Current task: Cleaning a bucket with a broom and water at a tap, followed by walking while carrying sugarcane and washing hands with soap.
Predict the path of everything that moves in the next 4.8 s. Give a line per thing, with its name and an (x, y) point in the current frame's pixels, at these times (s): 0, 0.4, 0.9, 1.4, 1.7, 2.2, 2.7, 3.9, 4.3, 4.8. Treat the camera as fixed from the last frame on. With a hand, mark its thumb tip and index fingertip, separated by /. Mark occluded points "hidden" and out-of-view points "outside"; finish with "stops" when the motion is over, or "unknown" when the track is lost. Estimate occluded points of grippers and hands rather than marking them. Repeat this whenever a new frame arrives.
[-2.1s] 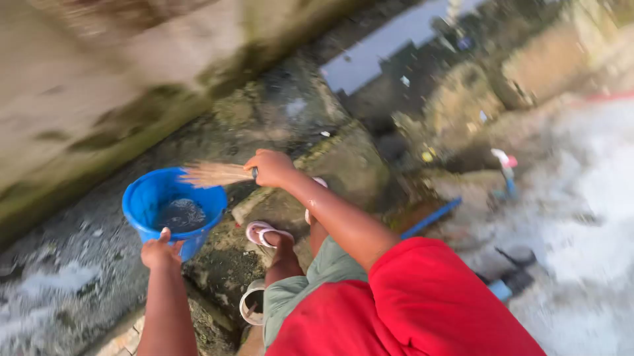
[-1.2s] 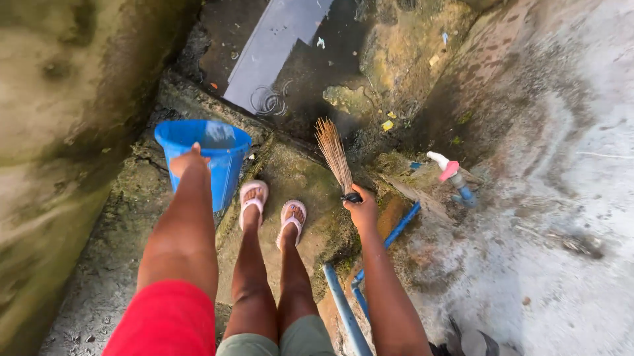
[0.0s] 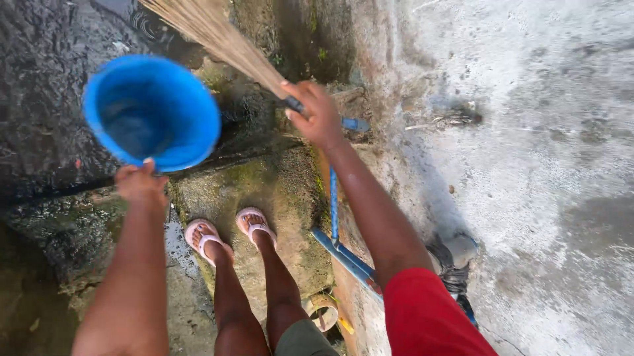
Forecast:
blue plastic bucket: (152, 113) (240, 99) (211, 132) (165, 157) (175, 158) (181, 154) (179, 162) (230, 110) (257, 91) (240, 125)
short straw hand broom: (233, 47) (297, 41) (227, 33) (242, 69) (240, 89) (243, 79) (245, 93) (300, 152) (303, 157) (304, 165)
left hand: (138, 167)/(129, 168) (223, 138)/(212, 142) (208, 164)/(197, 172) (168, 191)/(164, 202) (171, 191)/(167, 202) (174, 190)/(170, 199) (178, 195)/(173, 203) (239, 119)/(226, 126) (245, 120)/(242, 120) (237, 147)/(224, 152)
right hand: (290, 113)/(285, 85) (292, 90)/(304, 70) (253, 91)/(256, 67) (256, 121)/(254, 100) (260, 134)/(260, 114) (255, 94)/(254, 93) (260, 112)/(260, 110) (308, 185)/(305, 176) (309, 191)/(308, 183) (310, 196)/(309, 187)

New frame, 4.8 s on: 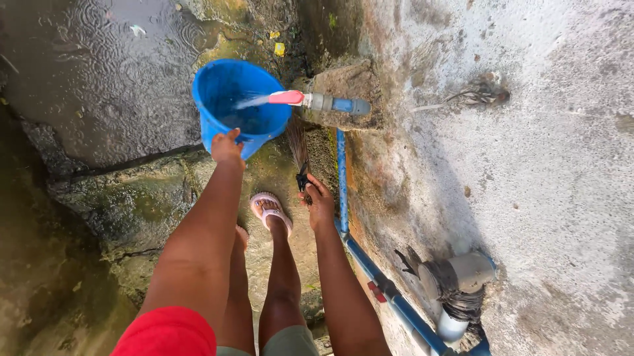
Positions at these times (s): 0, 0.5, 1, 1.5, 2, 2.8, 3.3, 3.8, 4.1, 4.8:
blue plastic bucket: (241, 106) (202, 126) (224, 109) (220, 116) (221, 111) (241, 118) (183, 118) (164, 140) (203, 129) (193, 114)
short straw hand broom: (298, 151) (295, 157) (240, 143) (241, 127) (253, 129) (241, 60) (241, 60) (241, 60) (241, 60) (250, 70)
left hand: (238, 129)/(226, 134) (212, 146)/(200, 155) (215, 128)/(204, 124) (215, 136)/(203, 126) (212, 138)/(197, 136) (223, 146)/(212, 148) (181, 157)/(169, 160) (167, 174)/(157, 181) (198, 162)/(189, 166) (184, 145)/(179, 146)
right hand: (308, 184)/(309, 175) (320, 208)/(323, 188) (263, 150)/(259, 136) (265, 141)/(265, 130) (279, 133)/(280, 124) (321, 120)/(324, 109) (316, 146)/(313, 139) (251, 102)/(247, 101) (241, 99)/(238, 96) (265, 117)/(267, 111)

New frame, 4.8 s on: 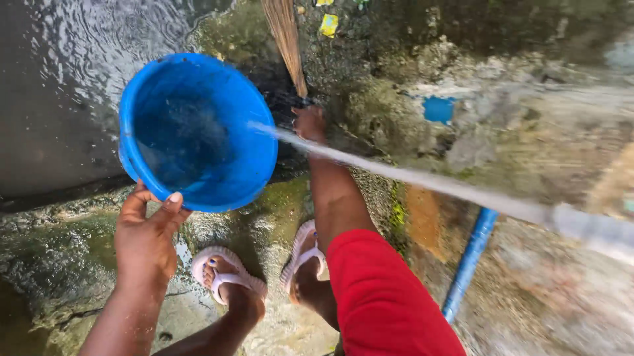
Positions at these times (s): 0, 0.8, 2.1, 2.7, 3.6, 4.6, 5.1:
blue plastic bucket: (198, 133) (112, 119) (237, 179) (280, 187) (353, 176) (352, 203) (302, 210)
short straw hand broom: (287, 47) (288, 80) hidden hidden hidden hidden outside
left hand: (177, 198)/(166, 202) (112, 197)/(92, 208) (192, 294)/(170, 297) (237, 295)/(217, 300) (296, 281)/(284, 282) (294, 301)/(277, 306) (233, 319)/(212, 330)
right hand: (294, 121)/(295, 113) (297, 100)/(298, 97) outside outside outside outside (524, 241)/(504, 194)

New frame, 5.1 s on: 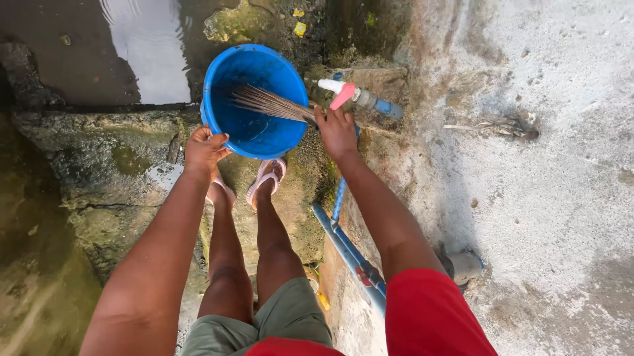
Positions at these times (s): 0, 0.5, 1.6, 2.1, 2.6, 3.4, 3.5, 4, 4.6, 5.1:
blue plastic bucket: (255, 101) (158, 106) (79, 96) (95, 89) (97, 90) (104, 71) (108, 74) (100, 77) (102, 79) (110, 76)
short straw hand broom: (275, 105) (182, 91) (76, 125) (47, 71) (23, 59) (76, 35) (109, 43) (65, 19) (67, 47) (207, 72)
left hand: (226, 135)/(219, 136) (140, 142)/(126, 149) (72, 134)/(56, 139) (91, 123)/(73, 132) (101, 110)/(76, 99) (93, 93)/(73, 103) (99, 99)/(76, 107) (96, 107)/(77, 117) (94, 110)/(75, 122) (95, 112)/(78, 118)
right hand: (327, 123)/(317, 103) (219, 107)/(208, 95) (118, 124)/(117, 121) (107, 79)/(109, 79) (126, 112)/(111, 70) (155, 117)/(155, 82) (159, 116)/(161, 84) (160, 123)/(161, 81) (161, 131)/(157, 94) (264, 143)/(271, 105)

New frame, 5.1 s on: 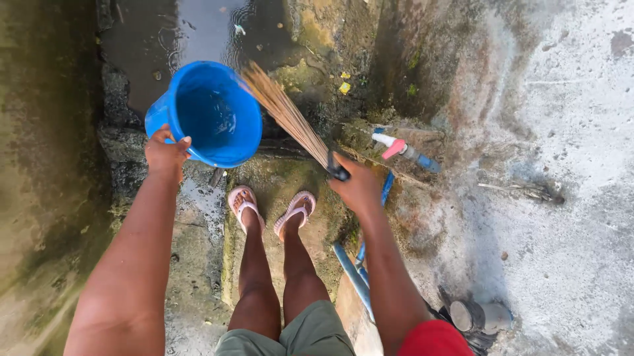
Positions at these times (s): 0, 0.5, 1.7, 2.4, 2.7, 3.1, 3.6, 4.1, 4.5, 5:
blue plastic bucket: (207, 114) (193, 120) (125, 152) (44, 170) (24, 241) outside outside outside outside outside
short straw hand broom: (293, 121) (217, 156) (287, 149) (283, 151) (266, 160) (203, 186) (164, 290) outside outside outside
left hand: (188, 140)/(176, 143) (173, 146)/(160, 146) (171, 127)/(153, 129) (141, 143)/(118, 146) (110, 197)/(87, 203) (103, 307)/(82, 320) outside outside outside outside
right hand: (328, 181)/(337, 151) (256, 172)/(254, 168) (294, 189)/(306, 175) (293, 194)/(308, 175) (288, 201)/(302, 175) (257, 210)/(251, 179) (216, 277)/(196, 255) outside outside outside

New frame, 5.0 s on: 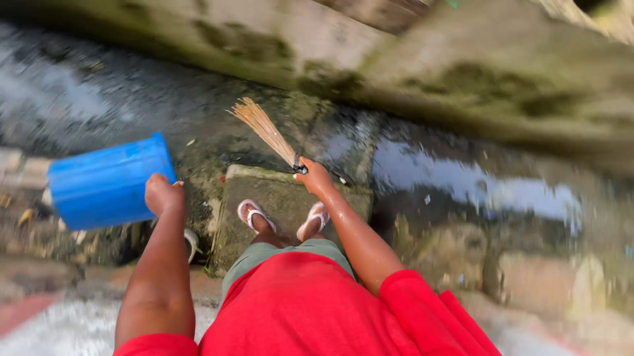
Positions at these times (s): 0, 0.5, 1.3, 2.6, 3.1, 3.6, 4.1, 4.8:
blue plastic bucket: (112, 183) (281, 122) (435, 201) (399, 159) (261, 138) (113, 218) (39, 241) outside
short straw hand broom: (268, 133) (397, 187) (485, 297) (447, 235) (328, 147) (226, 136) (167, 109) outside
left hand: (181, 183)/(167, 182) (299, 151)/(290, 144) (415, 197)/(413, 188) (378, 163)/(373, 159) (249, 161)/(237, 161) (120, 242)/(118, 251) (58, 268)/(60, 270) outside
right hand: (294, 177)/(302, 157) (382, 222)/(395, 218) (445, 296)/(452, 310) (429, 269)/(441, 271) (349, 189)/(357, 177) (265, 165)/(270, 147) (215, 133)/(220, 117) (34, 99)/(29, 81)

